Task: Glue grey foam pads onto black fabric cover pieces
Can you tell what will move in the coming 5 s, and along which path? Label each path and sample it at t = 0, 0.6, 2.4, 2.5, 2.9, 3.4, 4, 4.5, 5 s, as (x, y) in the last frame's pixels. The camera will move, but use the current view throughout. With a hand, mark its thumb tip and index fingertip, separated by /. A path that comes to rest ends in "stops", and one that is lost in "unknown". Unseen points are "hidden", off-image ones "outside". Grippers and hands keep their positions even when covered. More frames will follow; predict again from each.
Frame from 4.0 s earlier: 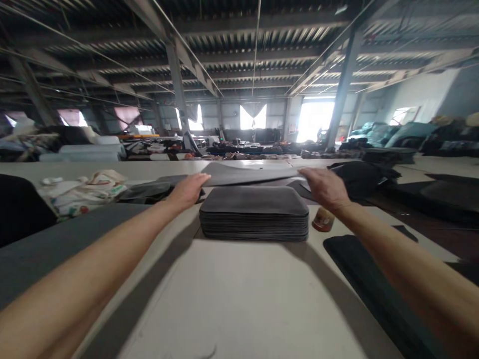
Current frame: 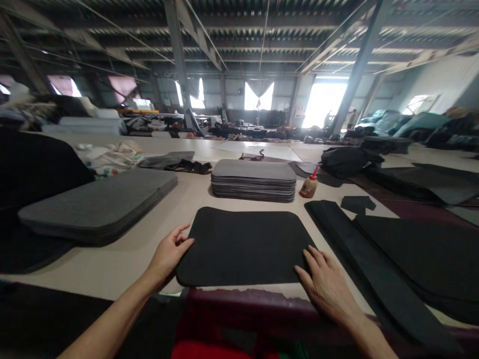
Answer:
black rounded fabric panel: (245, 245) (249, 242) (255, 240) stops
glue bottle with red nozzle: (309, 185) (309, 185) (317, 175) (310, 180) (267, 221) (242, 230) (226, 242) (220, 243) (217, 223)
right hand: (300, 268)/(300, 255) (299, 267)/(303, 253) (310, 177)/(317, 177) (305, 183)/(310, 178) (269, 232)/(270, 214) (242, 225)/(243, 220) (224, 239)/(224, 232) (218, 239)/(215, 232) (216, 219)/(214, 215)

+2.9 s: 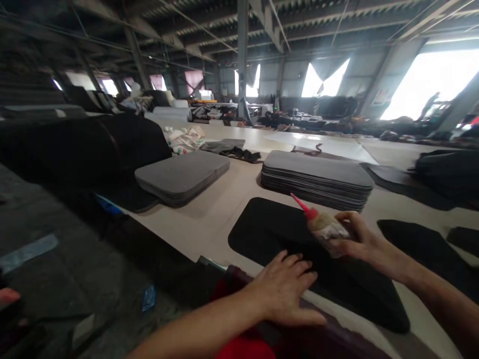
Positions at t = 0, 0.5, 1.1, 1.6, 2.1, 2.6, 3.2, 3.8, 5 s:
glue bottle with red nozzle: (324, 227) (290, 230) (270, 237) (264, 235) (264, 214) (270, 194) (282, 193) (357, 212) outside
left hand: (331, 329)/(320, 276) (332, 328)/(319, 276) (329, 328)/(320, 277) (331, 327)/(320, 277) (335, 328)/(323, 275) (337, 331)/(323, 275) (337, 331)/(325, 275) (295, 266)/(301, 255) (288, 258)/(280, 224)
right hand: (330, 241)/(331, 221) (297, 223)/(296, 218) (276, 233)/(275, 225) (268, 231)/(266, 223) (268, 210)/(266, 206) (272, 190)/(272, 187) (285, 188)/(284, 185) (355, 205)/(355, 201) (475, 284)/(465, 277)

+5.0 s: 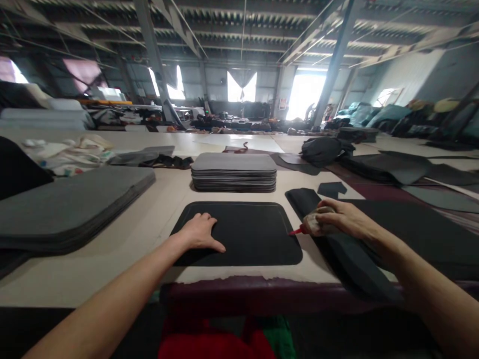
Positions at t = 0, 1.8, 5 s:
glue bottle with red nozzle: (316, 223) (203, 238) (283, 176)
long black fabric strip: (341, 249) (341, 249) (317, 229)
left hand: (224, 251)/(216, 222) (213, 214)/(211, 221) unknown
right hand: (318, 215)/(317, 213) (204, 233)/(201, 226) (306, 195)/(310, 197)

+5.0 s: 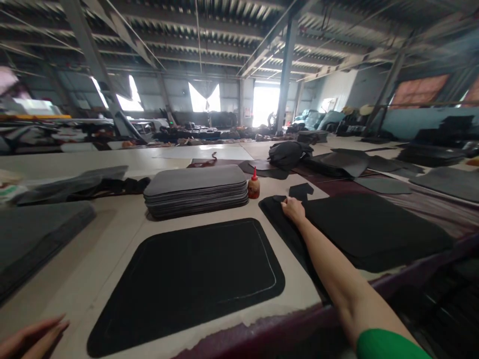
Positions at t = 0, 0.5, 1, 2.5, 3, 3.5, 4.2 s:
long black fabric strip: (296, 237) (298, 235) (316, 254) (180, 347) (191, 316) (192, 309) (196, 307)
right hand: (280, 203)/(284, 204) (286, 195)/(289, 199) (302, 225)/(302, 231) (303, 302)/(304, 292) (276, 263)/(285, 270) (274, 265)/(285, 273) (274, 267)/(280, 262)

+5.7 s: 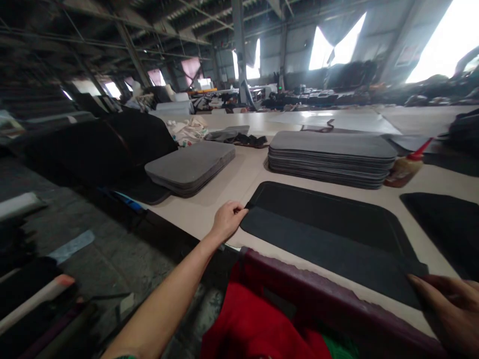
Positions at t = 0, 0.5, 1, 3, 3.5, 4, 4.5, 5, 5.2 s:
glue bottle with red nozzle: (404, 170) (404, 170) (404, 170) (403, 164) (425, 151) (334, 199) (302, 215) (276, 221) (271, 221)
long black fabric strip: (322, 248) (322, 249) (320, 248) hidden (312, 244) stops

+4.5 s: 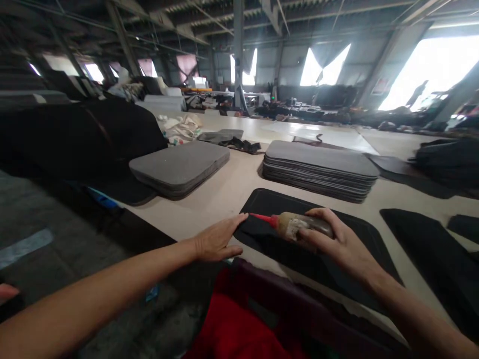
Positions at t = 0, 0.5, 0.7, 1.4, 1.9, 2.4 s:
glue bottle with red nozzle: (299, 227) (273, 233) (267, 232) (260, 225) (265, 224) (279, 227)
left hand: (241, 250)/(247, 218) (240, 239)/(244, 215) stops
right hand: (303, 229)/(305, 220) (274, 233)/(276, 225) (269, 231)/(269, 223) (263, 220)/(265, 217) (265, 220)/(269, 218) (282, 221)/(284, 220)

